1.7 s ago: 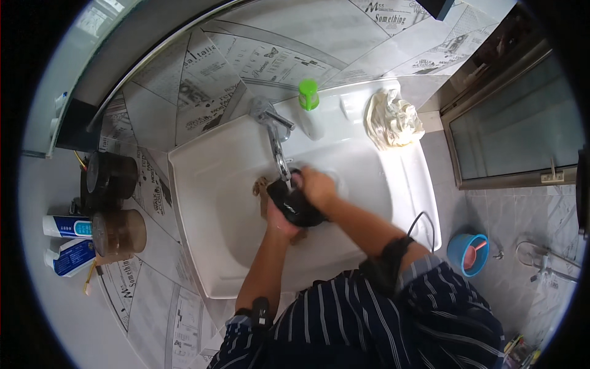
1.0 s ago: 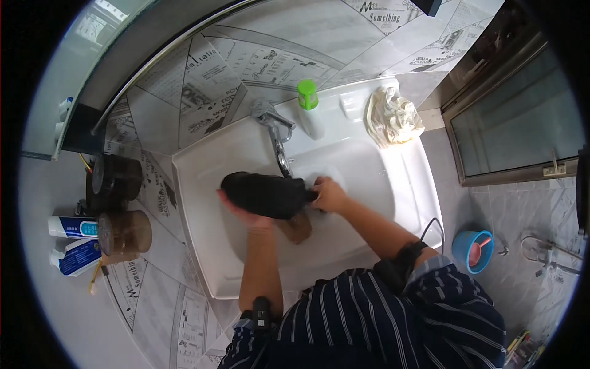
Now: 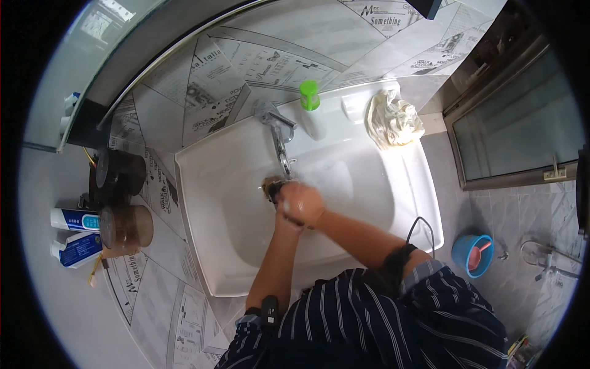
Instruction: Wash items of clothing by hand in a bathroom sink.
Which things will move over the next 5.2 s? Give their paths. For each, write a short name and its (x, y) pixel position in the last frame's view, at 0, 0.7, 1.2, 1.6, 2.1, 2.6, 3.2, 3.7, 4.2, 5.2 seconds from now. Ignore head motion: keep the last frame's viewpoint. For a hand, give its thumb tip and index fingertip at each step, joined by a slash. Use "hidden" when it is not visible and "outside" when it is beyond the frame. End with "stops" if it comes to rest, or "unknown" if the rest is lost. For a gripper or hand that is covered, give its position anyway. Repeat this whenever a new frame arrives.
black bra: (276, 191) (292, 190) (291, 201) (296, 203) (309, 201) (306, 197) (311, 214) (289, 189) (286, 192) (297, 210)
left hand: (283, 194)/(276, 197) (316, 209)/(295, 189) (274, 180)/(299, 181) (286, 180)/(308, 182) (285, 183)/(291, 184) (282, 180)/(307, 180) (315, 195)/(317, 194) (313, 190)/(301, 179) (299, 193)/(290, 186) (306, 217)/(297, 210)
right hand: (284, 204)/(286, 197) (286, 206)/(296, 186) (300, 220)/(296, 199) (278, 217)/(292, 207) (299, 179)/(297, 177) (297, 183)/(291, 173) (284, 195)/(287, 191) (286, 196)/(292, 178) (294, 217)/(293, 200) (291, 241)/(287, 230)

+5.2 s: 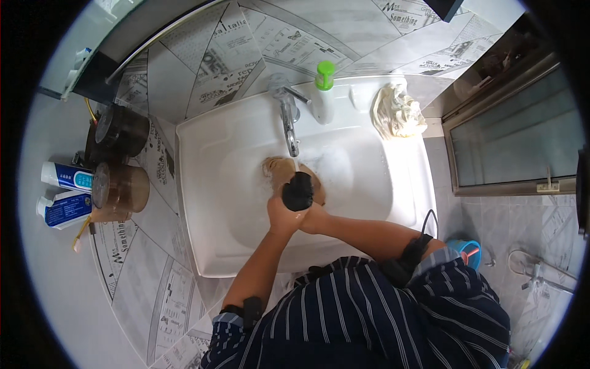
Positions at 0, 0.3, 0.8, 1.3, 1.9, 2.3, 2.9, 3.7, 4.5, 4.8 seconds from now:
black bra: (298, 191) (335, 198) (403, 137) (410, 120) (413, 119) (406, 119) stops
beige bra: (284, 175) (284, 175) (284, 175) (284, 175) (284, 175) (290, 189) (294, 183) (296, 186) (315, 186) (317, 185)
left hand: (308, 197)/(298, 190) (337, 206)/(327, 192) (415, 140)/(376, 119) (413, 123)/(398, 94) (366, 140)/(360, 132) (285, 186)/(279, 190) (283, 163)/(307, 160) (293, 180)/(296, 173) (287, 178)/(299, 181) (286, 180)/(288, 175)
right hand: (288, 223)/(285, 212) (303, 222)/(300, 208) (416, 159)/(410, 167) (415, 144)/(418, 149) (417, 138)/(431, 121) (324, 195)/(327, 186) (288, 180)/(297, 167) (309, 199)/(309, 185) (337, 165)/(322, 163) (339, 164)/(329, 163)

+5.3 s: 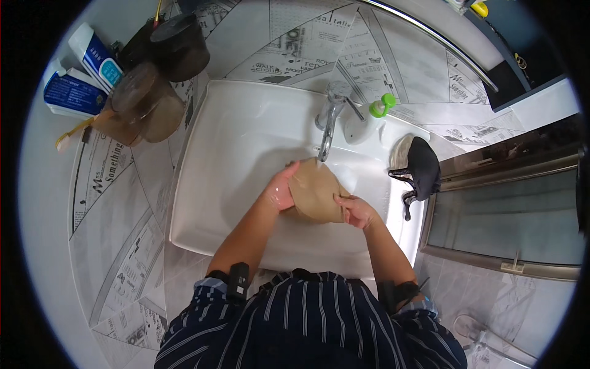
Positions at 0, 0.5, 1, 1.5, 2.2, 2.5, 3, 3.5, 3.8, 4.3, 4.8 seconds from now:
beige bra: (317, 191) (328, 187) (325, 186) (309, 177) (309, 177) (317, 193) (331, 167) (313, 177) (319, 177) (329, 172) (304, 147)
left hand: (296, 160)/(315, 166) (317, 185)/(318, 183) (322, 172)/(324, 167) (312, 159)/(322, 165) (280, 149)/(302, 155) (313, 164)/(307, 163) (327, 159)/(328, 155) (302, 144)/(307, 150) (311, 148)/(312, 153) (314, 163)/(309, 155) (315, 152)/(312, 150)
right hand: (338, 191)/(329, 192) (356, 171)/(342, 173) (331, 184)/(334, 177) (295, 191)/(303, 175) (322, 163)/(310, 167) (321, 162)/(313, 163) (320, 181)/(341, 163) (298, 185)/(314, 162) (303, 187)/(311, 170) (315, 187)/(323, 171) (316, 180)/(329, 163)

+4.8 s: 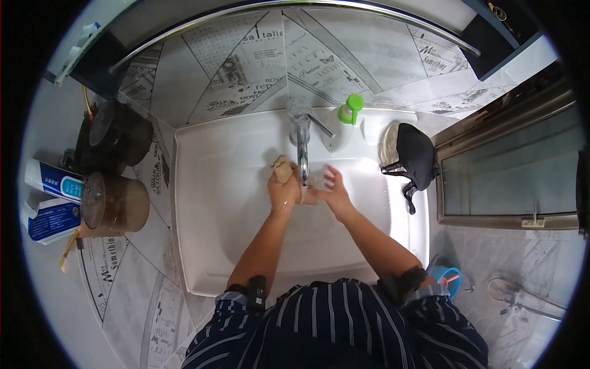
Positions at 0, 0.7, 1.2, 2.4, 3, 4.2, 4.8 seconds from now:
beige bra: (285, 173) (281, 182) (306, 198) (317, 211) (305, 199) (416, 235) (424, 216)
left hand: (300, 169)/(297, 167) (286, 172)/(286, 177) (296, 172)/(304, 177) (315, 179)/(314, 189) (313, 197)/(307, 203) (305, 207)/(294, 194) (278, 247)/(266, 238)
right hand: (308, 198)/(319, 174) (291, 210)/(288, 201) (304, 216)/(315, 199) (302, 224)/(306, 222) (287, 227)/(290, 215) (396, 240)/(408, 228) (408, 224)/(416, 201)

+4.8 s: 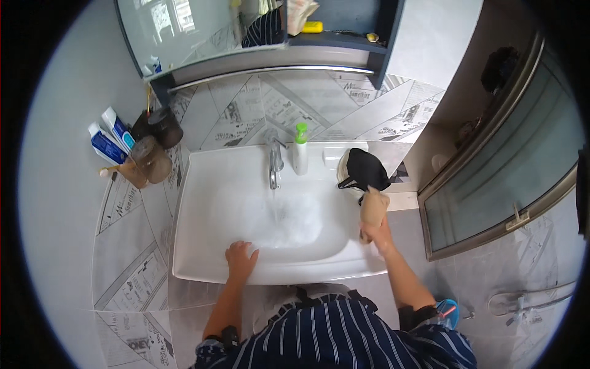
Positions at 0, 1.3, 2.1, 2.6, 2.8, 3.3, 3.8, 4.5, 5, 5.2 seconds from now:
beige bra: (373, 210) (367, 166) stops
left hand: (257, 251)/(249, 244) (259, 251)/(250, 245) (257, 249)/(248, 244) (256, 247)/(247, 244) (255, 242)/(245, 240) (254, 243)/(245, 244) (245, 234)/(242, 234) (253, 236)/(249, 240) (198, 254)/(209, 234) (196, 258)/(206, 235)
right hand: (362, 222)/(372, 207) (378, 156)/(385, 151) (372, 243)/(373, 235) (370, 245)/(371, 241) (369, 241)/(369, 238) (369, 239)/(372, 237) (363, 215)/(338, 212) (361, 212)/(335, 211) (344, 215)/(327, 214) (301, 248)/(294, 238)

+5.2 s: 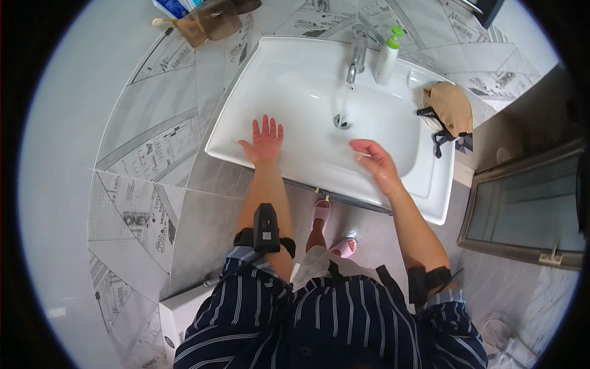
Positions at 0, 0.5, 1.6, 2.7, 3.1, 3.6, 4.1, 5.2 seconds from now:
left hand: (235, 141)/(254, 120) (237, 144)/(256, 121) (324, 121)/(310, 104) (320, 130)/(313, 110) (390, 156)/(385, 133) (324, 122)/(321, 107) (352, 132)/(349, 117) (331, 167)/(337, 152)
right hand: (360, 153)/(354, 141) (404, 142)/(388, 137) (415, 189)/(427, 171) unknown

